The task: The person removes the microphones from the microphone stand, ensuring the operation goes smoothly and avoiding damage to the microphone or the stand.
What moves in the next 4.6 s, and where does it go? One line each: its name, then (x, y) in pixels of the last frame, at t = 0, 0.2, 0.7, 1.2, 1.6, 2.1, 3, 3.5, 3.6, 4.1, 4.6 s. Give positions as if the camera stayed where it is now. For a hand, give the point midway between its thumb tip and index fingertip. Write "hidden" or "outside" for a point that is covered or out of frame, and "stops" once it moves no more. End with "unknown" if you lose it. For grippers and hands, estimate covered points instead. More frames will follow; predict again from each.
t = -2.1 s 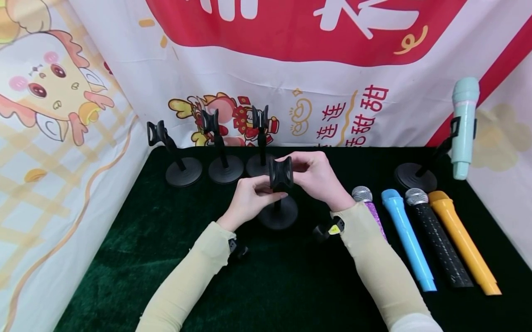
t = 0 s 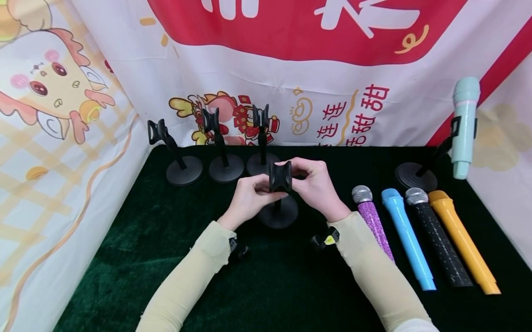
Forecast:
black microphone stand: (279, 196) (279, 196) (279, 197) (280, 197) (280, 196) (279, 196) (280, 196) (290, 181) (291, 176) (298, 153) (301, 150)
left hand: (279, 187) (279, 187) (278, 187) (279, 187) (278, 187) (279, 187) (280, 185) (290, 170) (292, 165) (297, 141) (301, 139)
right hand: (273, 172) (273, 175) (273, 176) (273, 176) (272, 175) (291, 169) (362, 161) (397, 169) (403, 170) (442, 161) (436, 152)

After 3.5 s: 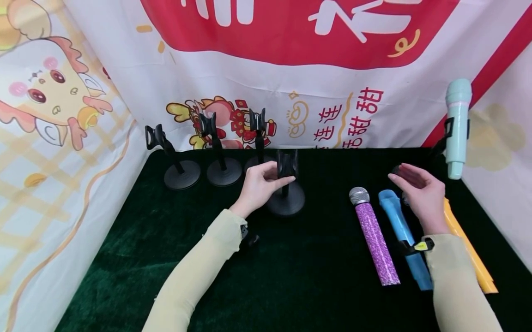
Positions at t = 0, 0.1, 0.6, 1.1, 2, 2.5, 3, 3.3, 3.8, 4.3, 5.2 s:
black microphone stand: (287, 184) (288, 178) (294, 156) (297, 153) stops
black microphone stand: (431, 159) (431, 159) (431, 159) (428, 159) (428, 158) (432, 152) (409, 157) (391, 164) (347, 184) (304, 197) (277, 206)
mint green microphone: (457, 128) (457, 128) (457, 128) (457, 128) (458, 127) (468, 114) (447, 113) (424, 123) (369, 146) (317, 166) (280, 172)
left hand: (286, 173) (289, 167) (293, 144) (297, 142) (294, 147) (287, 153) (286, 163) (288, 172) (285, 182) (280, 193) (272, 197)
right hand: (392, 170) (398, 171) (437, 162) (430, 153) (430, 148) (434, 140) (415, 140) (394, 150) (349, 169) (305, 185) (279, 185)

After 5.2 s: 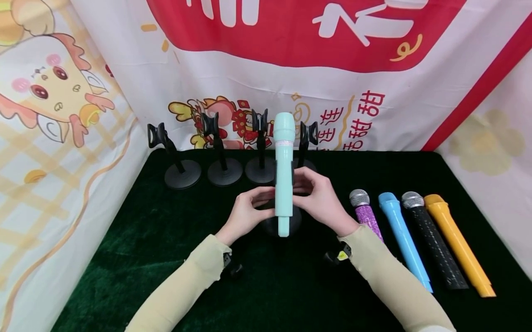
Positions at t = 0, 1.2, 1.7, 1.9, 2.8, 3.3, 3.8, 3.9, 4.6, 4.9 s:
mint green microphone: (284, 173) (284, 174) (284, 173) (284, 172) (283, 169) (283, 166) (283, 160) (283, 159) (283, 151) (283, 149)
right hand: (282, 186) (281, 151) (280, 148) (280, 147) (280, 143) (280, 139) (281, 133) (281, 131) (281, 124) (282, 123)

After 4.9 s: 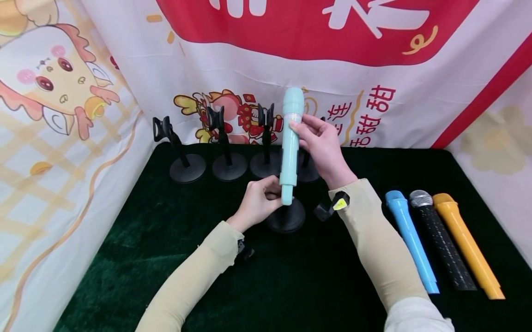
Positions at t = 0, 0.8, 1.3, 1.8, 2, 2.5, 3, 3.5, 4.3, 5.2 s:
mint green microphone: (290, 146) (291, 151) (291, 151) (291, 151) (291, 151) (291, 150) (290, 147) (289, 143) (327, 94) (359, 109)
right hand: (289, 118) (290, 134) (289, 149) (285, 152) (285, 150) (284, 147) (283, 143) (283, 137) (316, 95) (350, 109)

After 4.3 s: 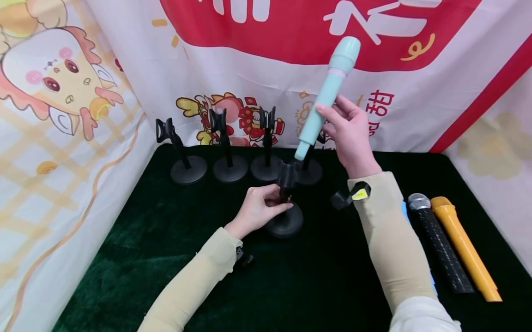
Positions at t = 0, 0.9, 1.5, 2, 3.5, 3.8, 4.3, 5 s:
mint green microphone: (327, 98) (361, 113) (366, 130) (366, 141) (356, 184) (353, 194) (353, 213) (355, 232)
right hand: (317, 98) (350, 112) (355, 130) (357, 142) (353, 181) (350, 188) (350, 206) (348, 222)

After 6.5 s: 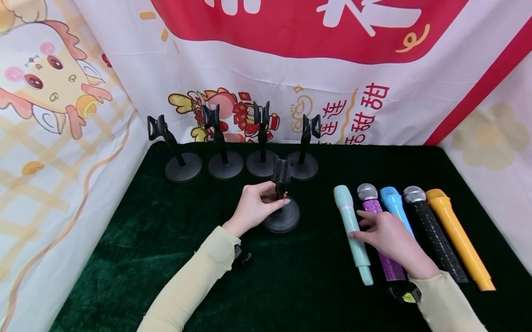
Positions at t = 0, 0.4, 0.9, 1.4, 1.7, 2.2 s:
right hand: (348, 222) (345, 206) (324, 185) (293, 183) (287, 182) unknown

